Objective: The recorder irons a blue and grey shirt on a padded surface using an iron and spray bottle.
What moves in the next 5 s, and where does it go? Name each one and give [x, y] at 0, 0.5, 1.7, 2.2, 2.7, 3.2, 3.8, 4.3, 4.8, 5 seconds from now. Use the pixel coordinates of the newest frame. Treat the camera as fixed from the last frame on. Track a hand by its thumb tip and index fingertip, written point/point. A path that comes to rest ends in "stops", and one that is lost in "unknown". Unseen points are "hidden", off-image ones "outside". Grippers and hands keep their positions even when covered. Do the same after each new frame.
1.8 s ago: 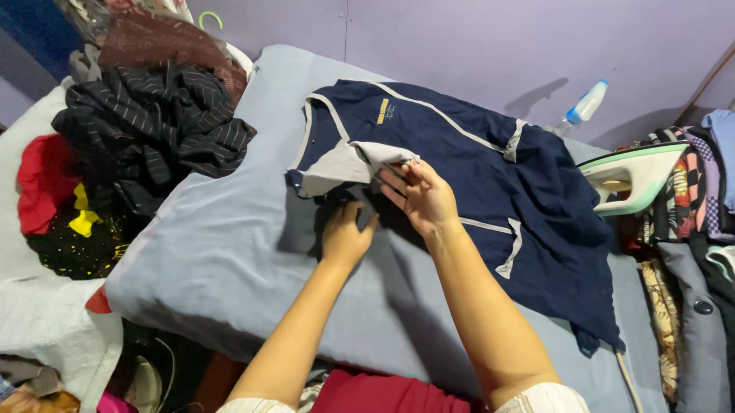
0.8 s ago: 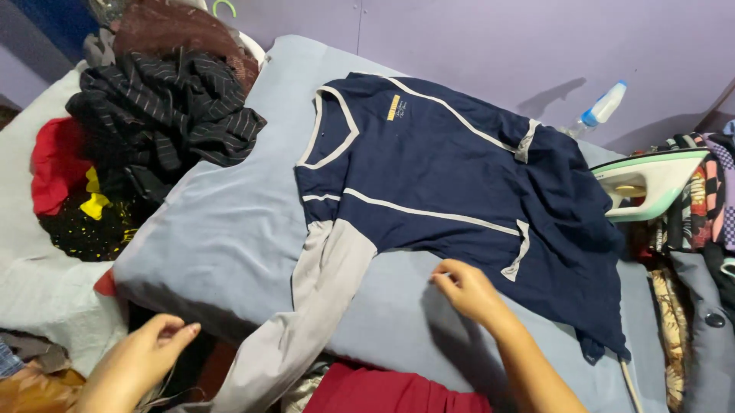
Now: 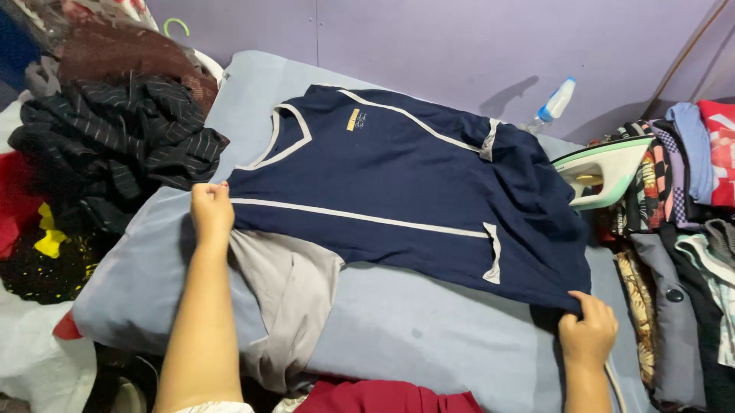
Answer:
navy and grey shirt: [408, 189] [394, 221] [398, 225] [395, 220] [387, 210] [390, 213] [384, 220] [382, 218] [386, 235] [376, 231]
left hand: [226, 182]/[219, 192] [215, 217]/[205, 226] [205, 268]/[187, 271] [314, 178]/[286, 160] [357, 172]/[331, 149] [364, 173]/[342, 146] [295, 135]/[269, 117] [320, 144]/[298, 128] [298, 103]/[294, 100] [291, 106]/[284, 102]
right hand: [574, 309]/[571, 295] [614, 384]/[604, 375] [578, 284]/[589, 289] [533, 196]/[531, 196] [412, 117]/[416, 125] [449, 99]/[459, 83] [468, 189]/[478, 170] [454, 199]/[468, 179] [458, 330]/[468, 295] [485, 327]/[492, 297]

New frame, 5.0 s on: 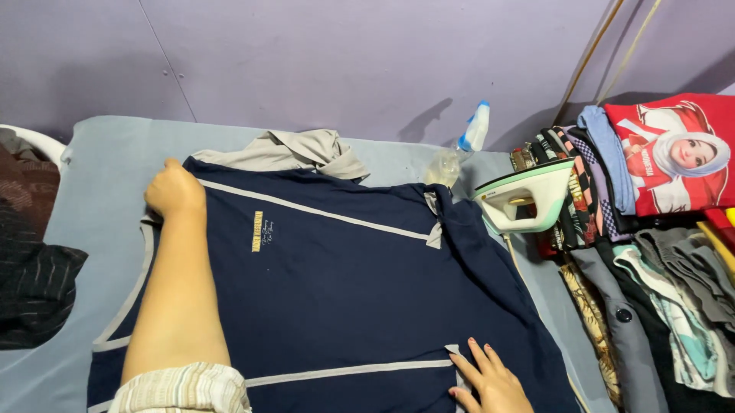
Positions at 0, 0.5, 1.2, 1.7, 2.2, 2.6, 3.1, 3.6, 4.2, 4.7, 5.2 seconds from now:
navy and grey shirt: [322, 293] [330, 282] [330, 282] [337, 283] [341, 278] [338, 277] [339, 283] [335, 283] [332, 282] [340, 281] [335, 275]
clear spray bottle with blue and white nozzle: [458, 149] [471, 143] [444, 339] [462, 412] outside outside outside outside [513, 256] [475, 139] [470, 143]
left hand: [188, 175]/[178, 172] [298, 250]/[264, 225] [133, 398]/outside [127, 380]/[112, 395] outside outside outside outside outside outside outside
right hand: [456, 392]/[457, 352] [465, 136]/[492, 124] [427, 316]/[422, 285] [430, 383]/[429, 360] outside outside [467, 406]/[466, 379] outside/[451, 398] [517, 225]/[528, 198] [475, 112]/[494, 100] [519, 215]/[528, 210]

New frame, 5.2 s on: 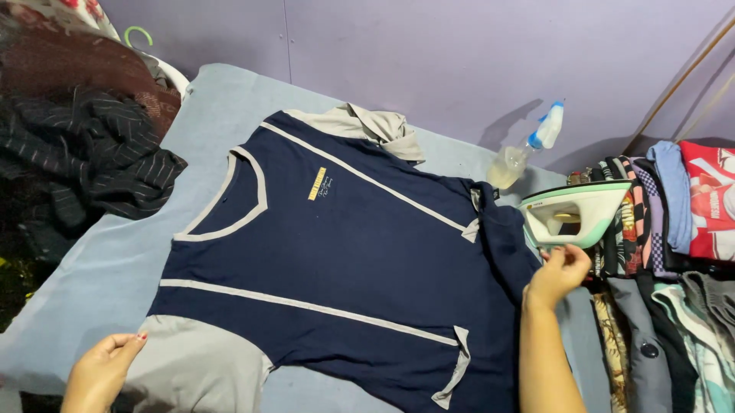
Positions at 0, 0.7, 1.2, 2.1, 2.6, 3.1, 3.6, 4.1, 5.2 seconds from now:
navy and grey shirt: [358, 255] [359, 262] [342, 266] [318, 260] [319, 260] [319, 263] [339, 272] stops
white and mint green iron: [574, 216] [599, 262] [411, 247] [302, 157] [305, 170] [296, 182] [351, 231] [261, 167] [273, 165]
left hand: [142, 337]/[142, 342] [156, 319]/[148, 332] [174, 269]/[157, 280] [163, 269]/[152, 284] [164, 268]/[153, 284] [158, 266]/[147, 277] [245, 160]/[246, 179] [229, 165]/[229, 178] [228, 167]/[229, 180]
right hand: [554, 241]/[565, 238] [616, 251]/[637, 244] [421, 224]/[433, 219] [297, 134]/[315, 133] [300, 149]/[318, 144] [289, 161]/[308, 156] [352, 212]/[371, 208] [254, 148]/[274, 143] [267, 150]/[286, 141]

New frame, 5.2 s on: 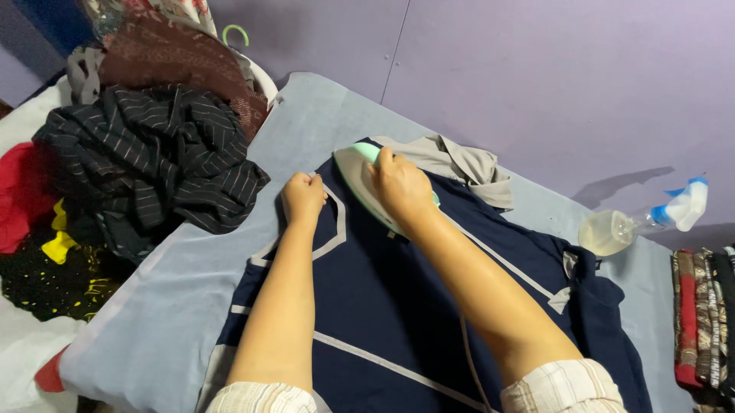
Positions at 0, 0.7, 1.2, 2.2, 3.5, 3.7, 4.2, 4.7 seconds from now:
navy and grey shirt: [419, 304] [415, 304] [421, 300] [431, 302] [433, 311] stops
white and mint green iron: [370, 184] [389, 173] [488, 252] [516, 248] [457, 306] [389, 269] [465, 335] [303, 290]
left hand: [319, 175]/[318, 188] [319, 173]/[316, 186] [319, 168]/[316, 183] [308, 267]/[297, 256] [257, 290]/[242, 292] [248, 287]/[238, 293] [265, 327]/[238, 327] [241, 324]/[232, 329]
right hand: [369, 169]/[389, 162] [392, 154]/[413, 150] [496, 232]/[518, 236] [529, 231]/[548, 232] [459, 296]/[475, 281] [393, 258]/[412, 248] [468, 328]/[480, 310] [301, 282]/[321, 270]

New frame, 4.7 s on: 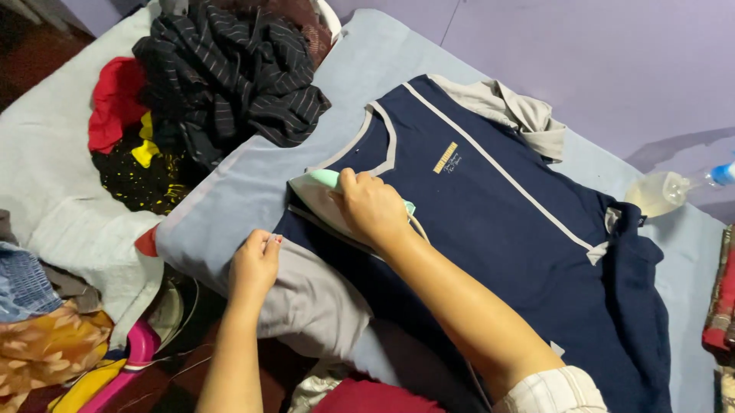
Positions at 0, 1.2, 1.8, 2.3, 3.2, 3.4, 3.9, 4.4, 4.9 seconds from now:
white and mint green iron: [335, 204] [334, 202] [447, 263] [333, 231] [419, 250] [347, 214] [352, 214] [481, 265] [393, 238]
left hand: [277, 235]/[269, 240] [288, 234]/[277, 240] [284, 231]/[277, 240] [280, 231]/[273, 242] [282, 229]/[268, 241] [275, 227]/[264, 239] [275, 225]/[265, 236] [302, 181]/[285, 185] [304, 172]/[293, 178]
right hand: [334, 197]/[353, 187] [332, 192]/[352, 182] [461, 264]/[474, 241] [338, 230]/[357, 220] [423, 247]/[444, 240] [350, 211]/[368, 201] [352, 206]/[370, 196] [486, 256]/[508, 256] [396, 232]/[416, 223]

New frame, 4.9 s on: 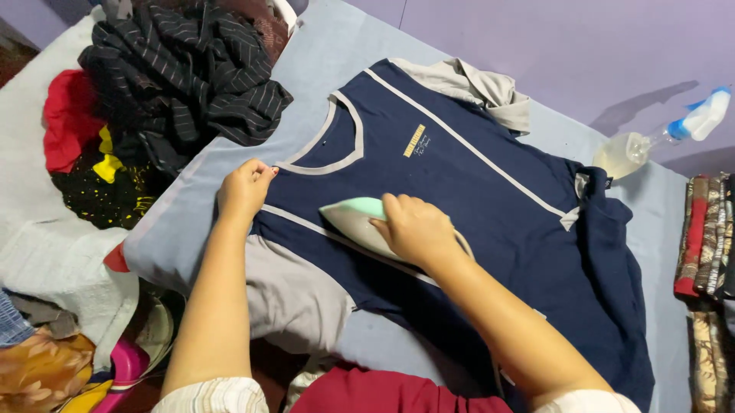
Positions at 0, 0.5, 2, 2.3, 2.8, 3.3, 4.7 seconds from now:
white and mint green iron: [370, 227] [414, 216] [442, 303] [442, 293] [531, 404] [489, 356] [420, 319]
left hand: [276, 169]/[265, 177] [269, 169]/[259, 177] [361, 312]/[357, 296] [335, 301]/[336, 292] [287, 224]/[246, 216] [270, 190]/[254, 192] [275, 218]/[237, 204]
right hand: [372, 221]/[391, 211] [419, 205]/[439, 201] [450, 304]/[473, 296] [450, 287]/[471, 283] [544, 405]/[564, 398] [501, 368]/[520, 352] [427, 322]/[452, 318]

